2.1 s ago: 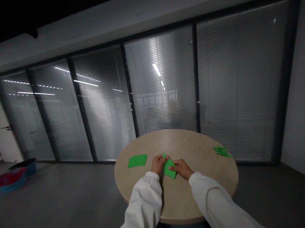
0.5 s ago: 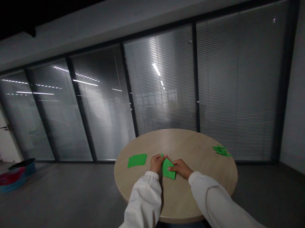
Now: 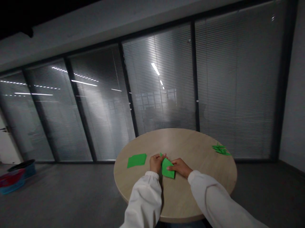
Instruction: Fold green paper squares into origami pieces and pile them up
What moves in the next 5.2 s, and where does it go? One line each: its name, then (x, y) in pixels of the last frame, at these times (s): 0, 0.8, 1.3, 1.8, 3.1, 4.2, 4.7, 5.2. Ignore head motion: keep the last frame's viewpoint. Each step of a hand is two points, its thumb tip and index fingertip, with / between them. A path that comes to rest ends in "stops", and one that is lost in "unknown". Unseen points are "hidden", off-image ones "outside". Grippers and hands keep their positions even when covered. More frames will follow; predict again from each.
partly folded green paper square: (167, 168) (169, 168) (169, 169) (168, 168) (166, 167) (164, 165) (169, 164) (174, 164)
left hand: (167, 154)/(166, 159) (171, 160)/(168, 161) (172, 160)/(167, 163) (170, 159)/(167, 161) (166, 154)/(165, 157) (156, 151)/(159, 155) (162, 154)/(159, 150) (174, 164)/(171, 166)
right hand: (167, 169)/(170, 171) (168, 163)/(170, 167) (169, 163)/(172, 168) (169, 164)/(172, 167) (169, 163)/(170, 167) (169, 168)/(165, 159) (172, 158)/(169, 157) (173, 158)/(173, 160)

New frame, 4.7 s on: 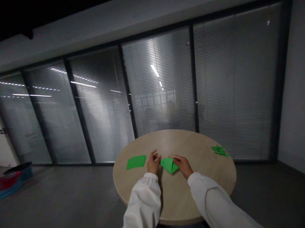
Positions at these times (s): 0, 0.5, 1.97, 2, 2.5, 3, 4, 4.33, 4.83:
partly folded green paper square: (169, 165) (173, 166) (169, 158) (168, 157) (165, 154) (169, 155) (173, 154) stops
left hand: (162, 155)/(159, 152) (174, 165)/(171, 168) (169, 160)/(167, 158) (169, 160)/(167, 158) (166, 157)/(165, 156) (167, 157)/(169, 157) (167, 157)/(167, 151) (168, 159)/(166, 149) (169, 160)/(167, 159)

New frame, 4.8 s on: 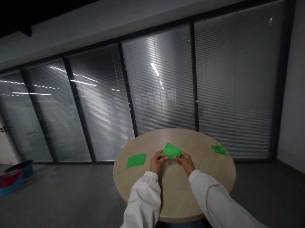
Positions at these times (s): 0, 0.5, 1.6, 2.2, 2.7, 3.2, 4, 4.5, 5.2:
partly folded green paper square: (172, 151) (171, 153) (171, 158) (170, 158) (170, 158) (168, 158) (170, 158) (171, 156) (172, 154)
left hand: (169, 158)/(167, 158) (167, 157)/(165, 158) (166, 157)/(159, 146) (164, 154)/(162, 154) (163, 153)/(161, 154) (160, 151)/(160, 157) (166, 155)/(165, 161) (169, 157)/(168, 163) (173, 162)/(171, 170)

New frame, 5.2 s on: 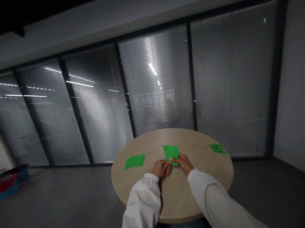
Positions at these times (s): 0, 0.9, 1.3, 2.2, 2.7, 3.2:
partly folded green paper square: (172, 154) (169, 162) (167, 163) (164, 164) (166, 166) (166, 166)
left hand: (172, 162)/(170, 170) (166, 157)/(167, 160) (164, 155)/(166, 159) (164, 155)/(162, 153) (166, 156)/(164, 153) (166, 156)/(164, 156)
right hand: (170, 159)/(171, 158) (171, 157)/(171, 155) (171, 158)/(168, 155) (167, 163)/(164, 158) (167, 162)/(168, 165) (167, 163)/(169, 166)

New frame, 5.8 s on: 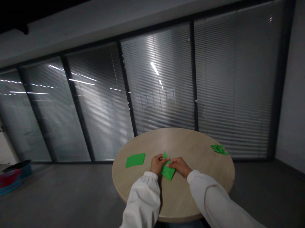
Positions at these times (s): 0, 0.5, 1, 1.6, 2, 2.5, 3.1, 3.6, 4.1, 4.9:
partly folded green paper square: (168, 170) (167, 170) (167, 169) (165, 164) (165, 164) (166, 159) (168, 161) (167, 164) (169, 158) (166, 158)
left hand: (170, 158)/(168, 160) (170, 159)/(167, 160) (169, 158)/(165, 160) (165, 154)/(161, 159) (164, 153)/(160, 158) (164, 155)/(162, 153) (165, 157)/(163, 154) (168, 159)/(163, 154) (165, 157)/(164, 155) (161, 158)/(160, 153)
right hand: (167, 165)/(168, 168) (167, 162)/(169, 168) (167, 162)/(170, 169) (168, 161)/(169, 166) (169, 160)/(170, 166) (172, 158)/(170, 155) (172, 157)/(168, 154) (169, 159)/(169, 162) (175, 154)/(176, 158) (174, 160)/(169, 157)

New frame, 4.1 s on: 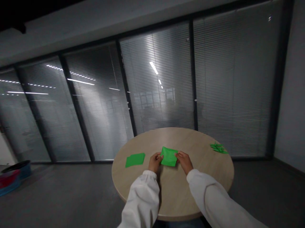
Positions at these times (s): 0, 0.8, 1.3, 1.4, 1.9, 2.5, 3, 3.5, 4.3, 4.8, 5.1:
partly folded green paper square: (169, 157) (166, 158) (167, 153) (168, 154) (167, 156) (168, 157) (170, 163) (170, 162) (167, 163) (167, 160) (169, 155)
left hand: (165, 156)/(164, 154) (161, 157)/(160, 152) (160, 152)/(163, 156) (161, 153)/(163, 157) (163, 154)/(163, 155) (166, 155)/(166, 149) (170, 162)/(167, 150) (169, 160)/(169, 156) (167, 159)/(166, 157) (164, 155)/(162, 147) (168, 161)/(165, 147)
right hand: (175, 153)/(176, 157) (173, 159)/(169, 156) (174, 154)/(173, 158) (175, 153)/(173, 157) (173, 155)/(173, 148) (173, 154)/(171, 149) (172, 157)/(170, 153) (172, 156)/(170, 154) (171, 160)/(170, 156) (171, 156)/(170, 155) (175, 151)/(174, 151)

